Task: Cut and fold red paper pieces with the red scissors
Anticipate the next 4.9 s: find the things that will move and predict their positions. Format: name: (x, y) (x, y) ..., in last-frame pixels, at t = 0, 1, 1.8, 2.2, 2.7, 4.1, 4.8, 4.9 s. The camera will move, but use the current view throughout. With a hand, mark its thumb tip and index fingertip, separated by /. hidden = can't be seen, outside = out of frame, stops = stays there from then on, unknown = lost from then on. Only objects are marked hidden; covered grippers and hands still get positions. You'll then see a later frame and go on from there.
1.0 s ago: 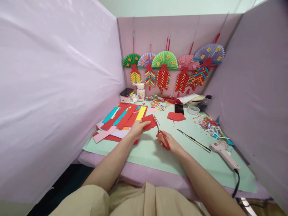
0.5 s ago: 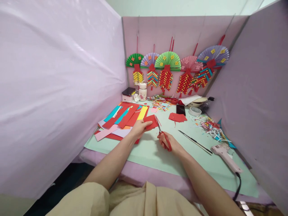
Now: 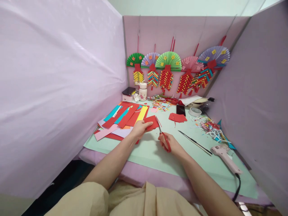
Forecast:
red-handled scissors: (163, 136) (164, 134) (163, 136) (163, 136) (163, 136) (171, 129) (173, 128) (173, 128)
small red paper piece: (151, 123) (150, 122) (150, 122) (149, 122) (150, 122) (152, 123) (156, 128) (156, 128)
left hand: (154, 123)/(153, 124) (152, 120)/(152, 121) (153, 121)/(152, 122) (152, 121)/(152, 122) (153, 121)/(152, 122) (155, 122)/(155, 122) (159, 128)/(160, 128) (159, 127)/(159, 128)
right hand: (159, 133)/(159, 140) (162, 131)/(158, 138) (160, 133)/(158, 140) (159, 134)/(158, 141) (159, 134)/(159, 141) (162, 130)/(165, 131) stops

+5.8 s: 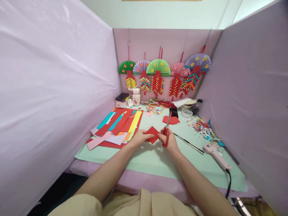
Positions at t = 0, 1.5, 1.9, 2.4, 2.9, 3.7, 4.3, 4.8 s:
left hand: (155, 136)/(155, 137) (155, 130)/(157, 132) (157, 136)/(157, 138) (156, 135)/(155, 134) (156, 136)/(155, 135) stops
right hand: (158, 133)/(162, 131) (159, 133)/(163, 132) (159, 134)/(162, 131) (159, 135)/(162, 131) (160, 134)/(162, 131) (162, 128)/(166, 127) stops

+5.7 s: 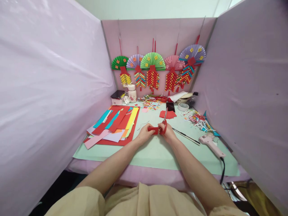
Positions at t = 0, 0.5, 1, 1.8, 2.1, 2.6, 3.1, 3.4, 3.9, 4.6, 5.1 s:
red-handled scissors: (165, 122) (161, 124) (156, 125) stops
small red paper piece: (153, 130) (148, 127) (148, 128) (150, 129) stops
left hand: (154, 131)/(154, 131) (149, 128)/(148, 127) (149, 128)/(147, 128) (150, 130)/(148, 129) (150, 131)/(149, 130) stops
right hand: (158, 125)/(160, 127) (160, 127)/(162, 125) (157, 131)/(159, 125) (154, 128)/(152, 126) (154, 128)/(153, 129) stops

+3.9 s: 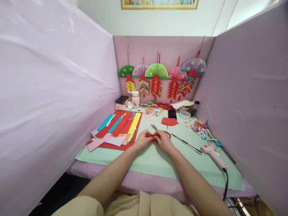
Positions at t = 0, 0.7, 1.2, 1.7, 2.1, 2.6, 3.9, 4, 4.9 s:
small red paper piece: (152, 137) (152, 137) (152, 137) (151, 137) (152, 135) (153, 134) (153, 135) (153, 136) (157, 129)
left hand: (154, 138)/(152, 138) (153, 138)/(151, 137) (153, 138)/(152, 137) (153, 138)/(151, 137) (152, 131)/(154, 131) (152, 130)/(151, 129) (150, 129)/(148, 130) (149, 130)/(148, 130) (154, 132)/(153, 132)
right hand: (155, 136)/(154, 137) (155, 136)/(154, 137) (155, 136)/(154, 137) (156, 136)/(154, 137) (156, 133)/(157, 134) (157, 134)/(157, 134) (157, 135)/(157, 136) (157, 135)/(157, 136) (160, 129)/(161, 130)

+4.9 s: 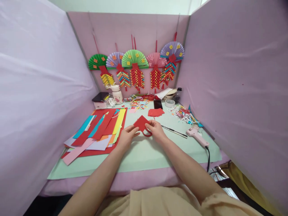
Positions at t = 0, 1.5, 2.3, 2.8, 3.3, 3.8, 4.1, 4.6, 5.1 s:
small red paper piece: (142, 124) (137, 128) (132, 132) (134, 131) (136, 130) (137, 131) (137, 132) (135, 131) (136, 134)
left hand: (139, 128)/(139, 128) (135, 129)/(137, 131) (133, 132)/(134, 134) (133, 132)/(137, 133) (134, 130)/(137, 127) (135, 131)/(138, 129) (136, 131)/(139, 130) (135, 132)/(136, 133) (134, 136)/(135, 134)
right hand: (145, 124)/(146, 125) (142, 128)/(143, 124) (139, 137)/(130, 128) (139, 138)/(130, 129) (143, 128)/(141, 124) (142, 130)/(139, 124) (142, 129)/(141, 131) (139, 130)/(138, 129) (140, 132)/(139, 135)

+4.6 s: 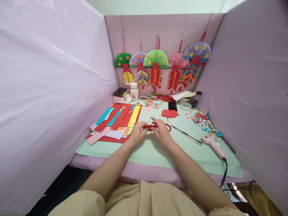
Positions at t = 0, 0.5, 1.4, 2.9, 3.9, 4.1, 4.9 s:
right hand: (153, 127)/(152, 125) (153, 129)/(152, 131) (152, 131)/(152, 132) (153, 131)/(151, 133) (150, 135)/(157, 122) stops

